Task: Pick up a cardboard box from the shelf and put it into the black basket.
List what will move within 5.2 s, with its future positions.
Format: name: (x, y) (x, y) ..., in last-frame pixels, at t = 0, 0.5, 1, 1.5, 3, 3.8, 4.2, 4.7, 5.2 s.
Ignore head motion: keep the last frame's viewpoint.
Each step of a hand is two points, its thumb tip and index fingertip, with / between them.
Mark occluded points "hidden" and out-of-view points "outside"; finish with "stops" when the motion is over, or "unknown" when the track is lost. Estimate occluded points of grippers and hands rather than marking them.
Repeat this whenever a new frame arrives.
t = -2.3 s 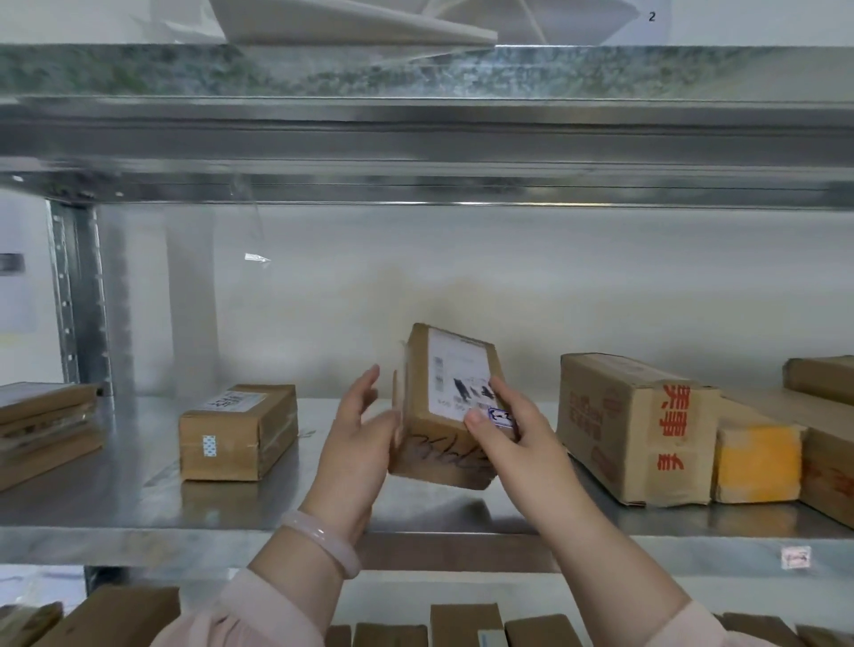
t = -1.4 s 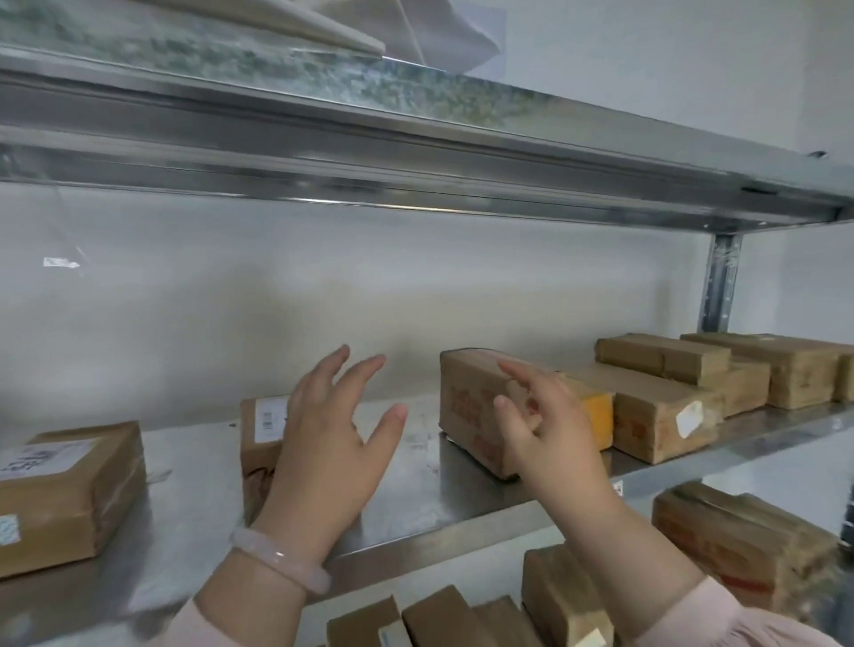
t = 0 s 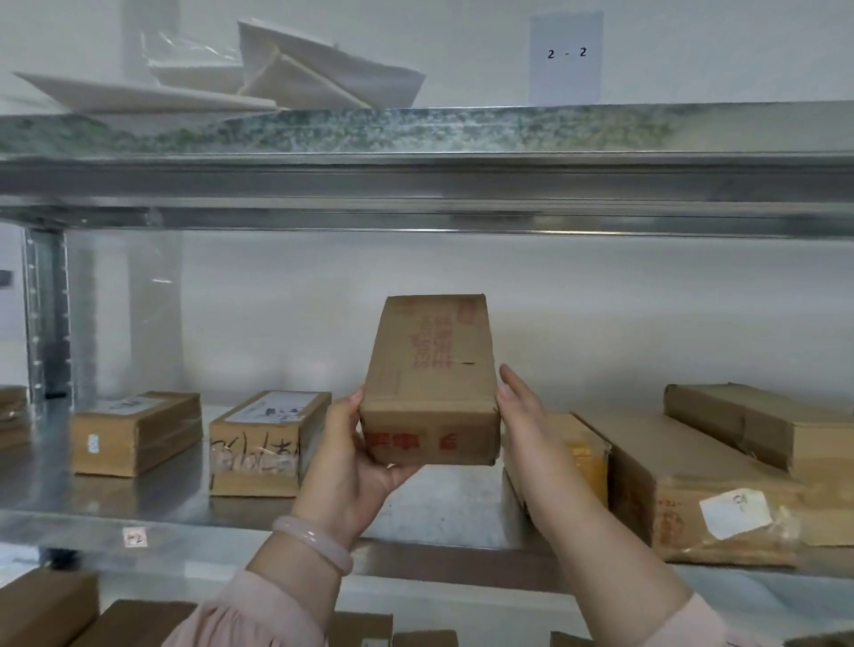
cardboard box with large red characters and blue note: (431, 378) (429, 379) (317, 373) outside outside outside outside outside hidden
left hand: (370, 391)/(401, 384) (371, 405)/(363, 385) (293, 434)/(266, 372) outside outside outside outside outside outside
right hand: (496, 378)/(496, 352) (470, 421)/(490, 362) (322, 463)/(348, 376) outside outside outside outside outside outside

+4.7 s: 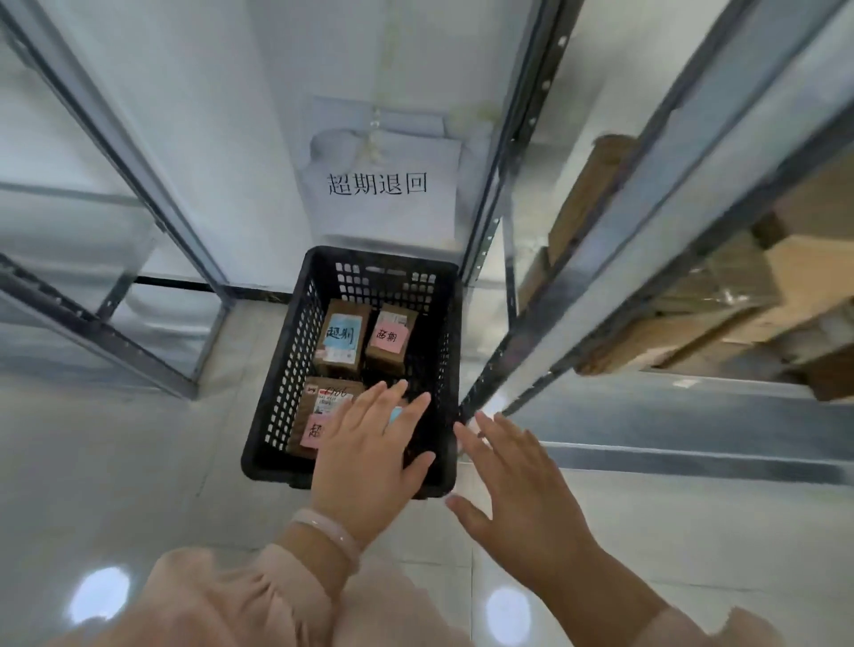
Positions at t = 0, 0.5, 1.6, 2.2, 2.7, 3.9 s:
left hand: (429, 458)/(423, 400) outside unknown
right hand: (449, 491)/(456, 417) outside unknown

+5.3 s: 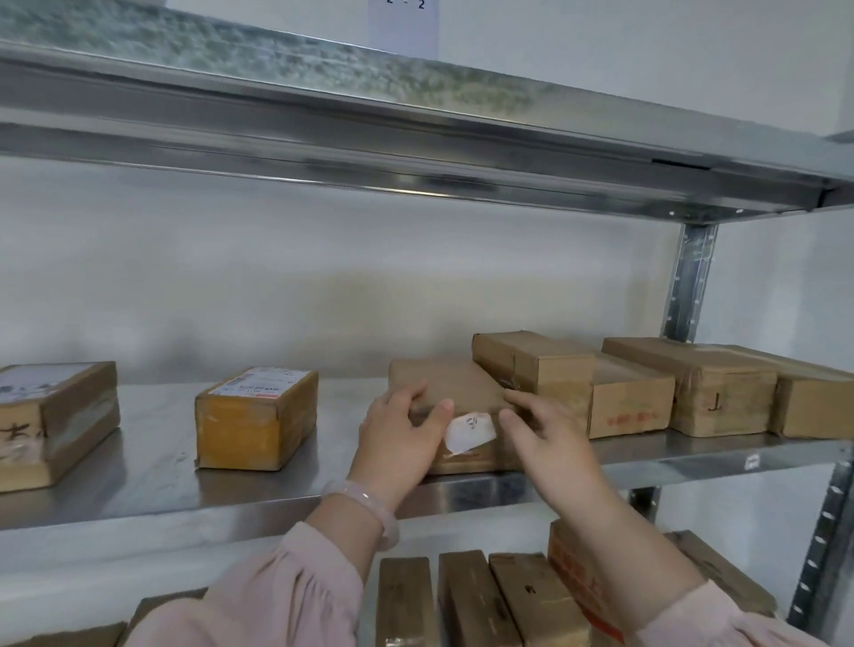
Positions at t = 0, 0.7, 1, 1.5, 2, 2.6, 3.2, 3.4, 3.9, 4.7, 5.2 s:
flat cardboard box with white sticker and blue note: (451, 411) (448, 356) (440, 341) (430, 350) (305, 378) hidden hidden hidden hidden outside outside
left hand: (446, 399)/(426, 378) (420, 384)/(412, 369) (444, 377)/(427, 349) (432, 403)/(376, 345) (245, 453)/(192, 389) unknown
right hand: (504, 406)/(505, 386) (506, 375)/(508, 348) (463, 409)/(492, 344) (463, 414)/(465, 364) (330, 451)/(367, 369) unknown

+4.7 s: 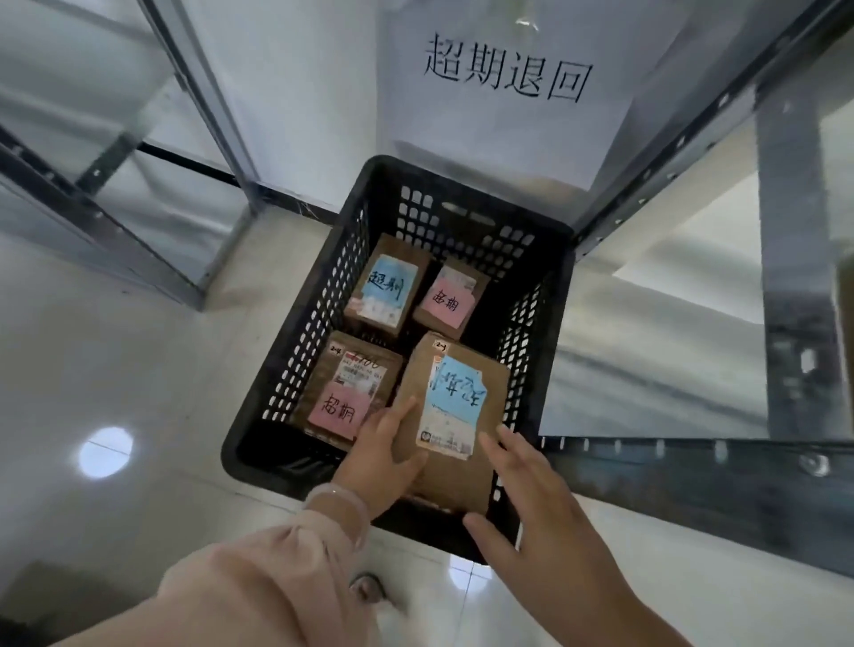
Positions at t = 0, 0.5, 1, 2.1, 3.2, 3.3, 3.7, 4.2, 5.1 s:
flat cardboard box with white sticker and blue note: (450, 420) (462, 433) (462, 433) hidden hidden hidden hidden hidden hidden
left hand: (421, 453)/(412, 392) (451, 486)/(435, 408) unknown
right hand: (461, 518)/(479, 435) (487, 569)/(509, 464) unknown

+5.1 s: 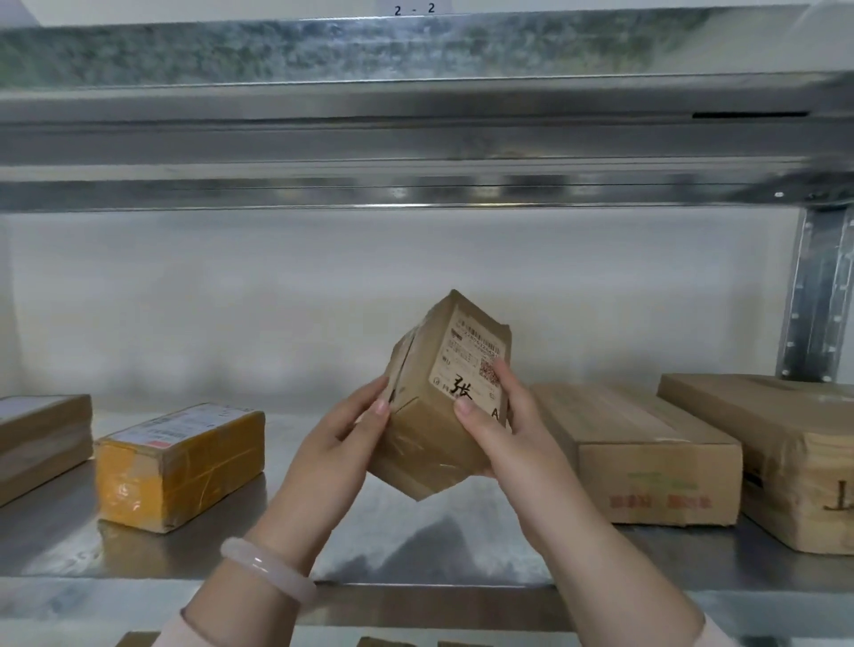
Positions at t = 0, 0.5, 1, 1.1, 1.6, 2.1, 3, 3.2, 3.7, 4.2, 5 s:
narrow plain cardboard box with shipping label: (440, 395) (401, 448) (529, 440) (529, 440) (529, 440) (529, 440) (529, 440) (529, 440) (529, 440) (529, 440) hidden
wide cardboard box with red and green print and blue note: (640, 454) (640, 454) (640, 454) (650, 435) (639, 450) (628, 428) (618, 376) (620, 366) (421, 482) outside hidden
left hand: (385, 390)/(392, 368) (387, 437)/(366, 386) (616, 439)/(601, 380) (621, 436)/(592, 382) (582, 449)/(565, 411) (607, 413)/(590, 405) (585, 364)/(522, 347) (597, 399)/(497, 328) (325, 636)/(272, 475) unknown
right hand: (461, 397)/(497, 343) (447, 432)/(458, 379) (637, 460)/(631, 418) (655, 465)/(641, 426) (679, 450)/(707, 392) (670, 409)/(677, 366) (609, 491)/(633, 364) (619, 494)/(622, 368) (482, 533)/(534, 408) outside unknown

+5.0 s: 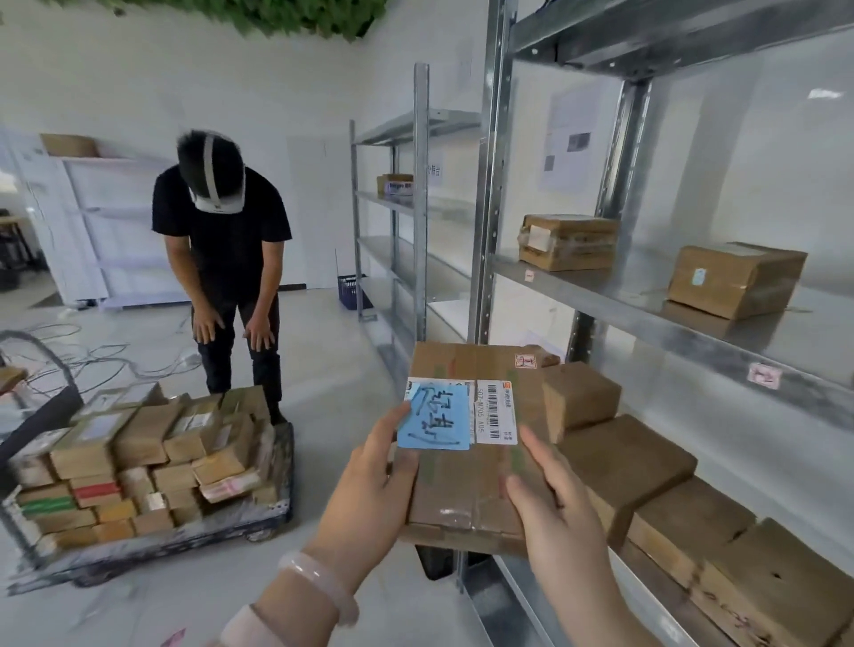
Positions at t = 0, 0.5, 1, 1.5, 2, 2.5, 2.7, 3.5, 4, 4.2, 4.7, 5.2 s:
wide cardboard box with red and green print and blue note: (474, 444) (401, 388) (367, 365) (401, 364) (424, 389) (437, 411) (437, 421) (404, 343) hidden hidden hidden hidden
left hand: (407, 444)/(414, 401) (359, 398)/(376, 384) (353, 372)/(350, 348) (388, 368)/(389, 348) (410, 391)/(419, 374) (423, 414)/(437, 400) (425, 420)/(435, 413) (428, 364)/(448, 353) (406, 413)/(443, 387) (412, 480)/(458, 451) outside unknown
right hand: (506, 472)/(514, 422) (417, 397)/(420, 366) (382, 371)/(389, 351) (409, 373)/(422, 361) (440, 393)/(452, 384) (436, 417)/(448, 410) (433, 416)/(447, 411) (419, 367)/(446, 357) (376, 414)/(416, 403) (362, 467)/(402, 471) outside unknown

